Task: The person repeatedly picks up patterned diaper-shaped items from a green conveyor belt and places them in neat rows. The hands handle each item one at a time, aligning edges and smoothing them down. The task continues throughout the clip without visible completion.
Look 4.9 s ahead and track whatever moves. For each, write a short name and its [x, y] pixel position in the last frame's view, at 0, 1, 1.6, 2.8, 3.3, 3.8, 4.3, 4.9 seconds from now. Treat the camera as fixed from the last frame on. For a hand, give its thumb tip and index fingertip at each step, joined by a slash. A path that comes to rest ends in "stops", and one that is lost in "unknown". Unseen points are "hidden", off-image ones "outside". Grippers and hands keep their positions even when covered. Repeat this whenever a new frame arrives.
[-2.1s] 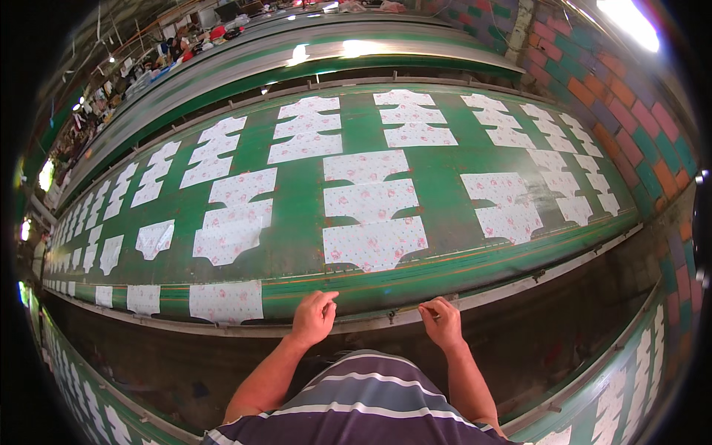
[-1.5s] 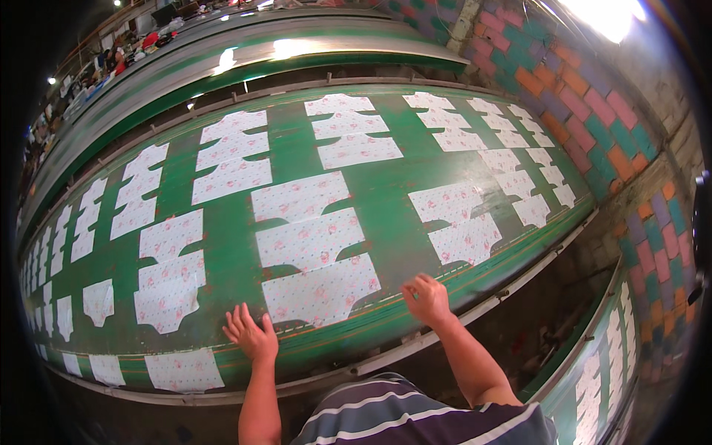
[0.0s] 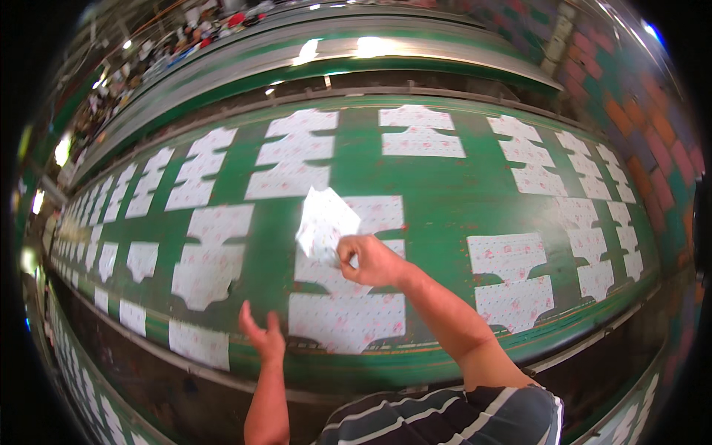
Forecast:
white floral fabric piece: [326, 226] [315, 408] [363, 405] [340, 366] [342, 363] [340, 362] [335, 367] [342, 363]
left hand: [274, 311]/[247, 301] [279, 409]/[276, 409] [307, 405]/[309, 400] [295, 359]/[284, 342] [298, 356]/[284, 338] [297, 357]/[279, 335] [293, 356]/[275, 334] [291, 356]/[270, 333]
right hand: [342, 265]/[346, 262] [377, 387]/[374, 382] [430, 394]/[427, 391] [399, 353]/[399, 352] [404, 346]/[404, 343] [400, 355]/[400, 352] [391, 368]/[389, 359] [397, 369]/[395, 358]

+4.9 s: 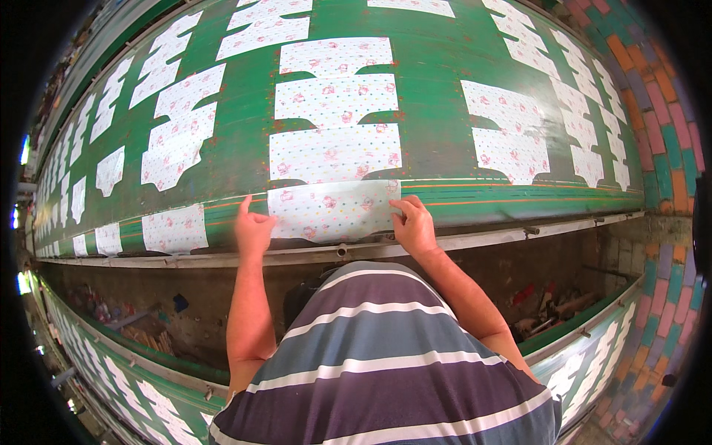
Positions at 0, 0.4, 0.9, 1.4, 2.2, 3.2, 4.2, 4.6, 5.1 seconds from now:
white floral fabric piece: [335, 152] [335, 152] [335, 152] [335, 152] [335, 152] [335, 152] [335, 152] [334, 159] [340, 170]
left hand: [275, 218]/[250, 196] [272, 219]/[248, 196] [270, 219]/[246, 197] [270, 220]/[245, 197] [282, 219]/[255, 196] [316, 234]/[307, 203] [382, 238]/[380, 203] [357, 205]/[353, 181] [273, 166]/[290, 147]
right hand: [394, 215]/[392, 202] [388, 225]/[379, 214] [394, 217]/[392, 207] [396, 213]/[392, 204] [402, 213]/[399, 203] [401, 213]/[398, 203] [412, 176]/[411, 171] [398, 131]/[399, 128] [404, 160]/[402, 158]

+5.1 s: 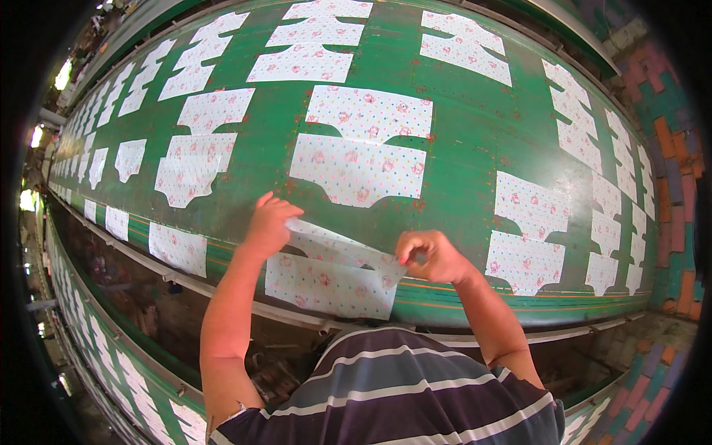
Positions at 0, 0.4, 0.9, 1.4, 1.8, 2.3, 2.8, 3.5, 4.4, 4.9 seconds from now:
white floral fabric piece: [343, 249] [349, 184] [358, 170] stops
white floral fabric piece: [578, 146] [578, 146] [578, 146] [578, 146] [578, 146] [578, 146] [578, 146] [578, 146] [573, 143] [576, 233]
left hand: [280, 222]/[301, 206] [286, 170]/[290, 149] [273, 207]/[276, 194] [348, 304]/[334, 308] unknown
right hand: [407, 264]/[404, 264] [428, 170]/[418, 165] [433, 279]/[428, 272] [395, 332]/[407, 336] [453, 357]/[463, 361] [512, 357]/[515, 358] [541, 334]/[544, 331] [595, 228]/[595, 227] [586, 158]/[587, 161] [562, 263]/[562, 261]

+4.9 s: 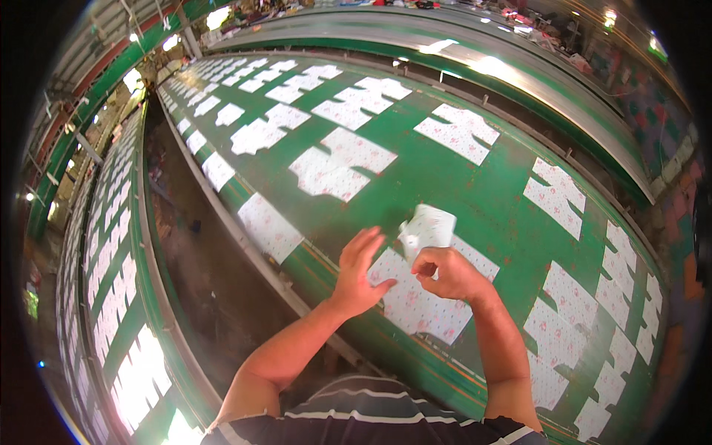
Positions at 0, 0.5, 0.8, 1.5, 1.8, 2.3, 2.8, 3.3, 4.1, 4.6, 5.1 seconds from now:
white floral fabric piece: [427, 231] [343, 309] [313, 312] [352, 336] [374, 336] [377, 333] [390, 306] [379, 327] stops
left hand: [389, 278]/[380, 241] [351, 311]/[346, 310] [302, 293]/[301, 291] [325, 294]/[328, 284] [344, 299]/[345, 285] [343, 300]/[346, 271] [353, 265]/[352, 226] [345, 297]/[341, 260] [356, 300]/[352, 260] [348, 299]/[339, 258] [343, 299]/[333, 257]
right hand: [424, 278]/[421, 272] [355, 336]/[363, 313] [338, 346]/[342, 334] [390, 375]/[397, 367] [413, 358]/[424, 347] [430, 360]/[435, 351] [452, 344]/[459, 332] [424, 360]/[435, 347] [422, 362]/[430, 352] stops

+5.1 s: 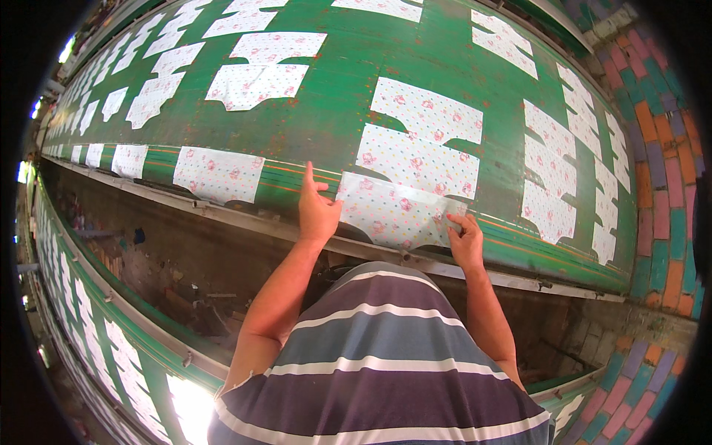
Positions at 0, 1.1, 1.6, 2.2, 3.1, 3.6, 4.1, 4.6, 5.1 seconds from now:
white floral fabric piece: [399, 211] [376, 214] [372, 212] [383, 214] [383, 213] [385, 214] [399, 215] stops
left hand: [340, 203]/[307, 162] [331, 202]/[303, 166] [330, 202]/[301, 166] [327, 202]/[299, 165] [326, 202]/[299, 165] [328, 202]/[300, 166] [348, 208]/[326, 173] [340, 203]/[312, 166] [391, 245]/[391, 209]
right hand: [448, 229]/[450, 218] [436, 243]/[433, 234] [433, 248]/[428, 240] [446, 230]/[453, 225] [451, 227]/[456, 226] stops

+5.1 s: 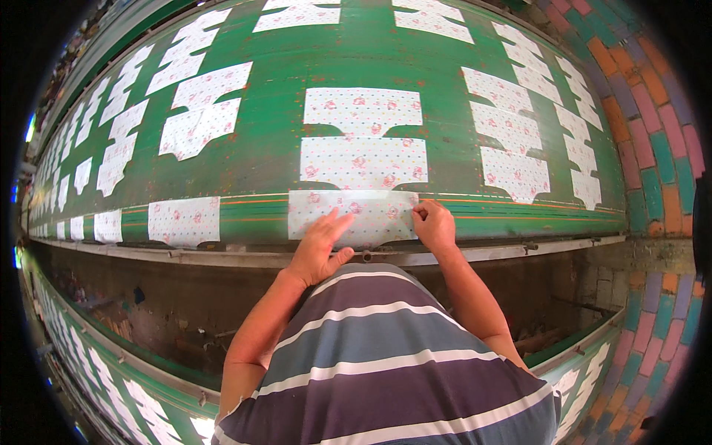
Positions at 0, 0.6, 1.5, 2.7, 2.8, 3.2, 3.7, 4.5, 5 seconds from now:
white floral fabric piece: [364, 161] [364, 161] [364, 161] [366, 151] [363, 132] [363, 123] stops
white floral fabric piece: [497, 90] [497, 90] [497, 90] [497, 90] [497, 90] [497, 90] [497, 90] [483, 97] [483, 98]
left hand: [351, 249]/[344, 214] [413, 243]/[409, 209] [349, 231]/[332, 199] [310, 138]/[314, 125] [307, 124]/[306, 108] [304, 124]/[301, 110] [417, 140]/[425, 126] [449, 179]/[440, 157] [453, 178]/[441, 158]
right hand: [415, 213]/[418, 211] [428, 217]/[429, 213] [449, 183]/[450, 180] [437, 138]/[428, 135] [431, 120]/[422, 116] [430, 161]/[422, 152] [515, 158]/[511, 152] [525, 98]/[524, 99] [518, 95]/[518, 94]

